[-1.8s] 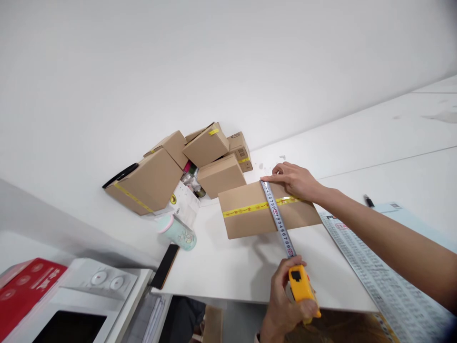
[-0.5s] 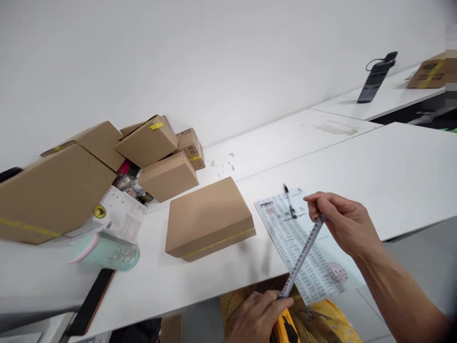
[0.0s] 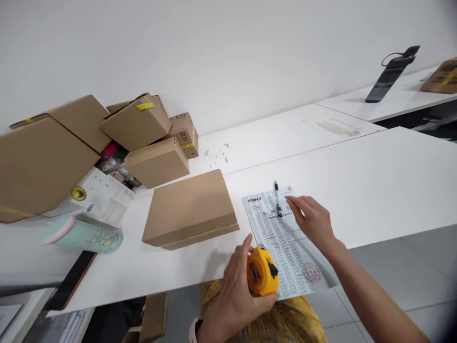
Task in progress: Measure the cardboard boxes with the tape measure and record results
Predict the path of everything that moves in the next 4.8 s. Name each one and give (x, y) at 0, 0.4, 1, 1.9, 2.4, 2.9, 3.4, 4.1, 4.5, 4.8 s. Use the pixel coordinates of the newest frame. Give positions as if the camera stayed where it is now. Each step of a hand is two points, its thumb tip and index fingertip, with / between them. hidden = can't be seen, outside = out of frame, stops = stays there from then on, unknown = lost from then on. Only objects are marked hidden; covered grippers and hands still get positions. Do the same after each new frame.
yellow tape measure: (262, 272) (256, 236) (249, 230) stops
black and white pen: (278, 200) (280, 199) (299, 186) (292, 177) (289, 177) (289, 176) (287, 175) stops
left hand: (266, 294)/(250, 236) (256, 240)/(256, 226) (301, 225)/(283, 205) stops
right hand: (290, 205)/(280, 201) (283, 192)/(279, 196) (276, 188)/(280, 191) (278, 189)/(284, 195) stops

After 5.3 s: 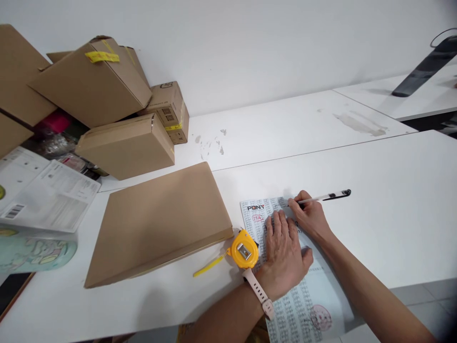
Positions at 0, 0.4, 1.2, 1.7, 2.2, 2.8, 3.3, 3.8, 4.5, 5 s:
yellow tape measure: (244, 251) (244, 251) (244, 251) (244, 251) (244, 251) (249, 249) (219, 311) (24, 274) (65, 244) outside
black and white pen: (323, 197) (322, 197) (322, 196) (322, 196) (317, 217) (260, 287) stops
right hand: (289, 199)/(296, 208) (290, 199)/(297, 207) (290, 199)/(296, 207) (290, 200)/(297, 207) (293, 198)/(290, 195) (297, 199)/(290, 189) (233, 289)/(234, 279) (203, 184)/(213, 184) (198, 191)/(210, 203) (169, 174)/(186, 182)

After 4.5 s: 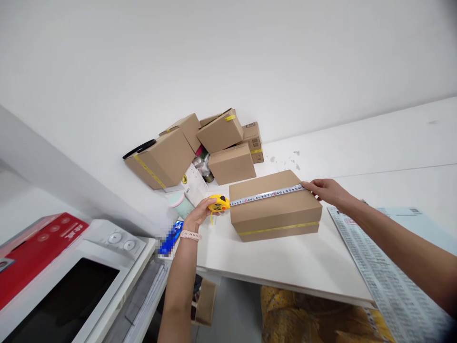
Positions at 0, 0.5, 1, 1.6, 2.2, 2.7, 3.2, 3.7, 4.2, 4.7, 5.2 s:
cardboard box with yellow tape stripe: (274, 206) (274, 206) (274, 206) (274, 206) (271, 208) (260, 211) (288, 218) (289, 209) (293, 211) stops
yellow tape measure: (218, 204) (284, 283) (295, 248) (292, 248) (232, 236) (208, 218) (214, 220) (311, 294) (314, 278) (314, 296) (316, 296)
right hand: (299, 182)/(307, 193) (284, 168)/(291, 175) (267, 172)/(268, 176) (273, 166)/(273, 168) (305, 195)/(297, 192) (310, 219)/(305, 210) (319, 199)/(320, 187) (306, 174)/(295, 175) (288, 173)/(276, 173) (286, 182)/(276, 182) (286, 176)/(279, 176)

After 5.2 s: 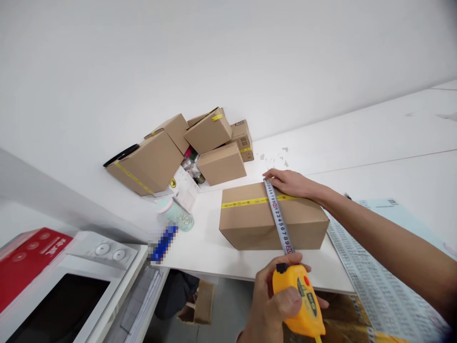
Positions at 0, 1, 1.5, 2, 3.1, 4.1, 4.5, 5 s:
cardboard box with yellow tape stripe: (273, 216) (262, 217) (253, 200) stops
yellow tape measure: (297, 298) (204, 236) (308, 330) (299, 277) (235, 189) stops
black and white pen: (348, 197) (348, 197) (348, 197) (348, 197) outside (398, 238) (366, 211) (351, 210)
light blue printed report sheet: (393, 269) (393, 269) (393, 269) (393, 269) (400, 265) (337, 267) (346, 274) (348, 275)
left hand: (297, 303)/(298, 259) (212, 233)/(194, 218) outside/(336, 315) (306, 296)/(291, 234) (419, 295)/(384, 242) (342, 311)/(337, 268) (371, 290)/(337, 246) (368, 279)/(339, 240)
right hand: (270, 177)/(264, 176) (314, 267)/(311, 247) outside/(446, 225) (372, 263)/(361, 260) outside (351, 225)/(353, 235) (333, 220)/(338, 227) (327, 220)/(337, 226)

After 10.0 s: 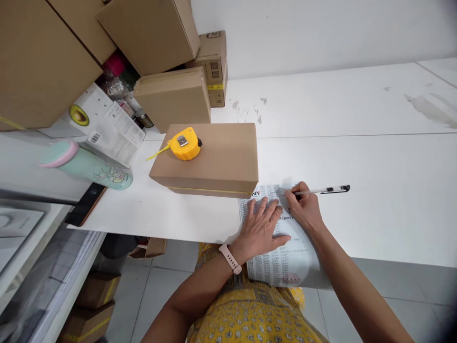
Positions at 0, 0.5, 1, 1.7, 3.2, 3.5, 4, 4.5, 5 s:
yellow tape measure: (185, 144) (185, 144) (185, 144) (185, 144) (185, 144) (186, 140) (187, 150) (212, 202) (139, 149)
black and white pen: (319, 191) (317, 190) (317, 190) (318, 190) (319, 215) stops
light blue printed report sheet: (281, 237) (281, 237) (281, 237) (281, 237) (281, 237) (284, 238) (294, 240) (294, 253) (294, 253)
right hand: (285, 191)/(292, 197) (286, 192)/(293, 197) (284, 191)/(292, 197) (285, 191)/(293, 196) (322, 202)/(316, 187) (258, 246)/(252, 229) (264, 237)/(258, 222) (256, 192)/(236, 211) (266, 138)/(269, 155)

